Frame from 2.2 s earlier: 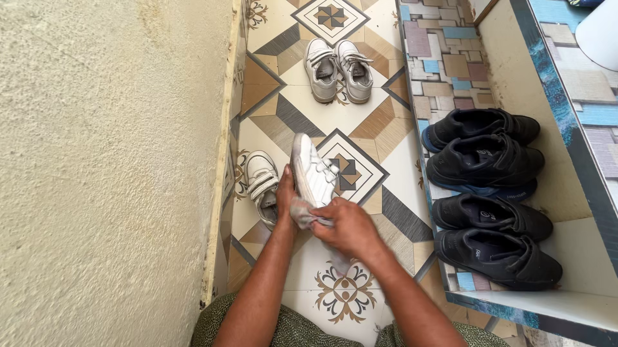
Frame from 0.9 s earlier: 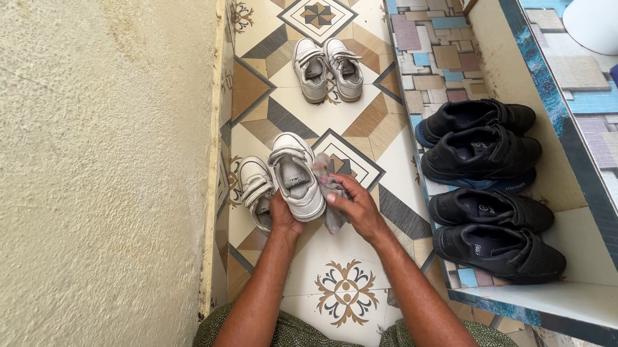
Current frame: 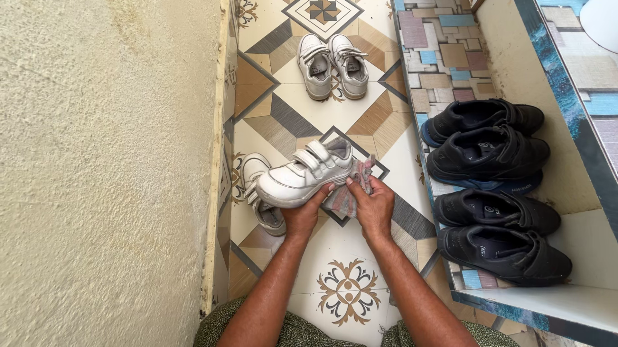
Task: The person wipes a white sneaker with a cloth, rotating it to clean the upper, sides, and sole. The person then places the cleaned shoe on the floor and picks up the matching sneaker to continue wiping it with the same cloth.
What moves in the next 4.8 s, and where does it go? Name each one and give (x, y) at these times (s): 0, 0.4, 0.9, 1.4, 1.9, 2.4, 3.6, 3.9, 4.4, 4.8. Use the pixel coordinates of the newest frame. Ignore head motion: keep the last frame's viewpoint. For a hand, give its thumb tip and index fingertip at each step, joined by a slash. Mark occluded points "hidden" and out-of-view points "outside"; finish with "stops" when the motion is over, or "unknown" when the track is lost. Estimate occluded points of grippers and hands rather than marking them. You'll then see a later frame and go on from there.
white velcro sneaker: (305, 174) (313, 180) (325, 185) (328, 201) (338, 213) (341, 212) (315, 179) (302, 177) (313, 182) (338, 209)
grey and pink cloth: (350, 189) (330, 211) (378, 157) (332, 174) (361, 160) (352, 158) (342, 171) (355, 175) (354, 193) (359, 145)
left hand: (331, 188)/(316, 175) (325, 193)/(284, 173) (342, 202)/(307, 169) (340, 212)/(312, 177) (341, 225)/(325, 173) (336, 211)/(332, 171) (295, 178)/(311, 169) (284, 179)/(303, 172) (296, 181)/(316, 176) (331, 210)/(342, 184)
right hand: (349, 181)/(349, 179) (330, 197)/(326, 195) (366, 172)/(376, 155) (339, 188)/(335, 173) (367, 171)/(364, 155) (363, 177)/(359, 158) (343, 190)/(339, 175) (363, 180)/(355, 168) (362, 192)/(353, 185) (365, 163)/(362, 143)

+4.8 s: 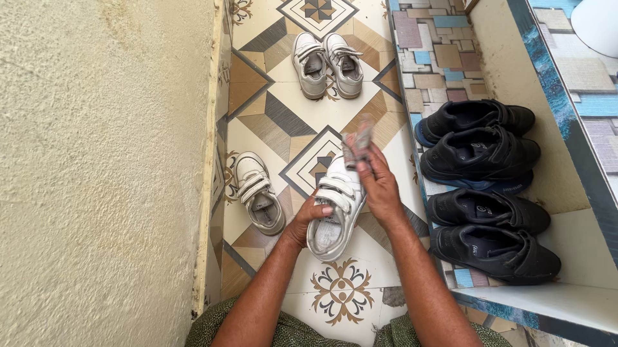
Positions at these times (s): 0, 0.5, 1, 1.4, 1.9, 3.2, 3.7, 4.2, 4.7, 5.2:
white velcro sneaker: (336, 207) (314, 191) (293, 179) (293, 180) (316, 180) (322, 183) (307, 188) (304, 187) (317, 120) (392, 85)
white velcro sneaker: (259, 193) (259, 193) (259, 193) (259, 193) (259, 193) (259, 193) (259, 193) (267, 187) (286, 99) (367, 52)
grey and pink cloth: (358, 144) (341, 171) (343, 186) (338, 190) (364, 194) (342, 174) (288, 257) stops
left hand: (329, 208)/(340, 183) (305, 191)/(316, 179) (293, 175)/(270, 167) (271, 169)/(291, 157) (337, 202)/(326, 184) (319, 187)/(301, 168) (301, 188)/(289, 166) (299, 205)/(257, 204) (299, 132)/(274, 119) (354, 76)/(336, 44)
right hand: (363, 162)/(361, 142) (339, 192)/(333, 179) (331, 201)/(330, 182) (319, 216)/(326, 180) (357, 187)/(360, 178) (355, 194)/(341, 182) (343, 221)/(356, 174) (314, 228)/(314, 203) (315, 159)/(328, 143) (356, 95)/(366, 99)

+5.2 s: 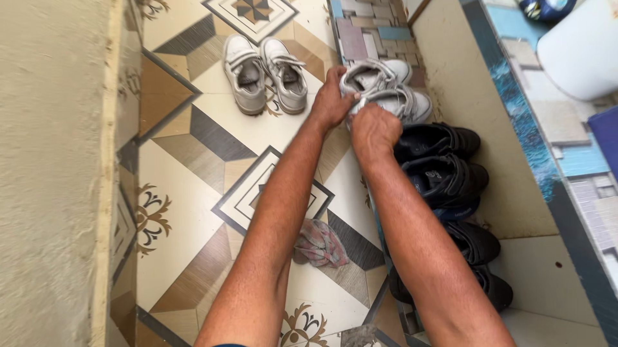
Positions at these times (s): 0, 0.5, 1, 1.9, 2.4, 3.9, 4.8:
white velcro sneaker: (396, 106) (409, 96) (463, 110) stops
white velcro sneaker: (376, 77) (393, 64) (461, 87) stops
white velcro sneaker: (244, 74) (244, 74) (244, 74) (286, 147) (283, 162) stops
white velcro sneaker: (284, 75) (284, 75) (284, 75) (284, 75) (341, 184) (415, 147) (392, 167)
grey and pink cloth: (320, 244) (320, 244) (320, 244) (320, 244) (393, 201) (445, 128) (394, 157)
left hand: (358, 96)/(342, 67) (372, 90)/(353, 46) (321, 82)/(304, 62) (309, 177)/(284, 161) (326, 197)/(327, 192) (355, 210)/(353, 183) (349, 192)/(342, 174)
right hand: (360, 113)/(368, 117) (363, 104)/(376, 86) (340, 105)/(352, 59) (342, 220)/(365, 188) (374, 193)/(375, 190) (377, 189)/(395, 166) (367, 202)/(365, 177)

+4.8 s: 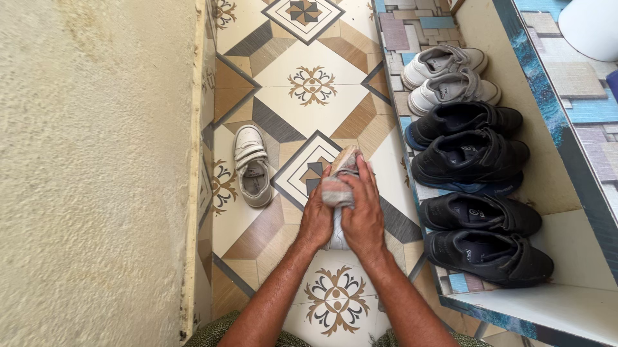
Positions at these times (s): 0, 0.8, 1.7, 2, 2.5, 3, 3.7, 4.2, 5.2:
white velcro sneaker: (341, 198) (303, 164) (334, 197) (325, 188) (280, 164) (340, 198) (292, 173) (283, 176) (312, 171)
grey and pink cloth: (339, 187) (314, 197) (342, 164) (335, 179) (316, 192) (382, 158) (336, 189) (340, 200) (366, 178)
left hand: (331, 187)/(325, 165) (288, 163)/(281, 154) (333, 181)/(312, 160) (310, 173)/(306, 161) (254, 153)/(275, 143) (319, 176)/(346, 179) (269, 161)/(300, 152) (296, 177)/(249, 178) (298, 162)/(306, 153)
right hand: (352, 197)/(347, 170) (323, 216)/(308, 204) (346, 182)/(353, 146) (341, 197)/(324, 174) (332, 214)/(301, 200) (376, 176)/(376, 155) (327, 211)/(328, 176) (327, 197)/(328, 190) (363, 189)/(365, 165)

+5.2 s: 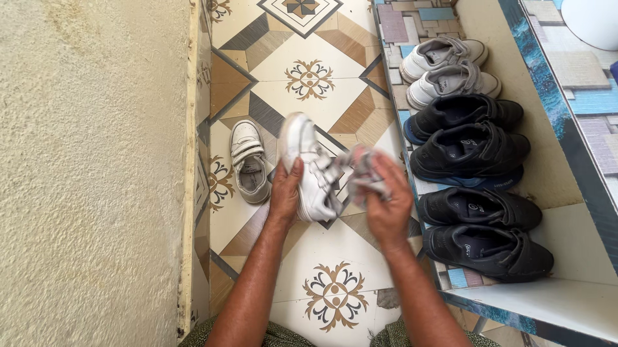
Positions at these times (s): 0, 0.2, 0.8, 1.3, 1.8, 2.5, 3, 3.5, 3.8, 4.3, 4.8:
white velcro sneaker: (308, 168) (328, 184) (329, 199) (331, 187) (323, 177) (318, 178) (343, 214) (304, 172) (279, 174) (324, 179) (328, 183)
grey and pink cloth: (361, 173) (344, 182) (338, 168) (386, 178) (332, 195) (331, 190) (363, 178) (344, 200) (332, 191) (351, 189) (333, 166)
left hand: (294, 159)/(302, 149) (303, 163)/(329, 163) (311, 168)/(337, 175) (319, 171)/(322, 158) (314, 175)/(320, 159) (300, 160)/(309, 151) (327, 180)/(352, 192) (265, 160)/(285, 153) (269, 178)/(251, 161) (336, 195)/(306, 161) (340, 202)/(303, 150)
right hand: (360, 185)/(362, 161) (356, 191)/(339, 170) (346, 189)/(337, 166) (385, 166)/(378, 160) (345, 187)/(344, 169) (333, 199)/(329, 179) (372, 165)/(371, 145) (330, 209)/(323, 200) (328, 192)/(323, 177) (341, 195)/(337, 189) (351, 185)/(355, 150)

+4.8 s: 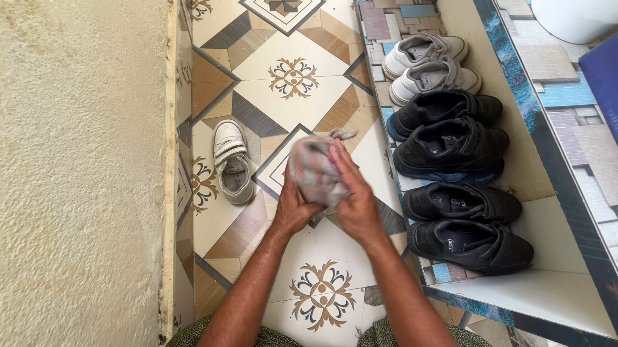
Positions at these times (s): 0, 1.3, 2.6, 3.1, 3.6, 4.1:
white velcro sneaker: (314, 183) (300, 181) (318, 216) (252, 178) (299, 175) (308, 159)
grey and pink cloth: (318, 167) (355, 168) (338, 171) (322, 189) (351, 183) (365, 173)
left hand: (327, 202)/(289, 151) (275, 171)/(302, 164) (302, 173)/(327, 187) (206, 171)/(238, 151) (266, 165)/(289, 152) (290, 173)/(288, 146)
right hand: (337, 185)/(339, 150) (364, 181)/(362, 161) (340, 178)/(339, 158) (325, 184)/(319, 176) (334, 201)/(338, 168) (356, 170)/(357, 163)

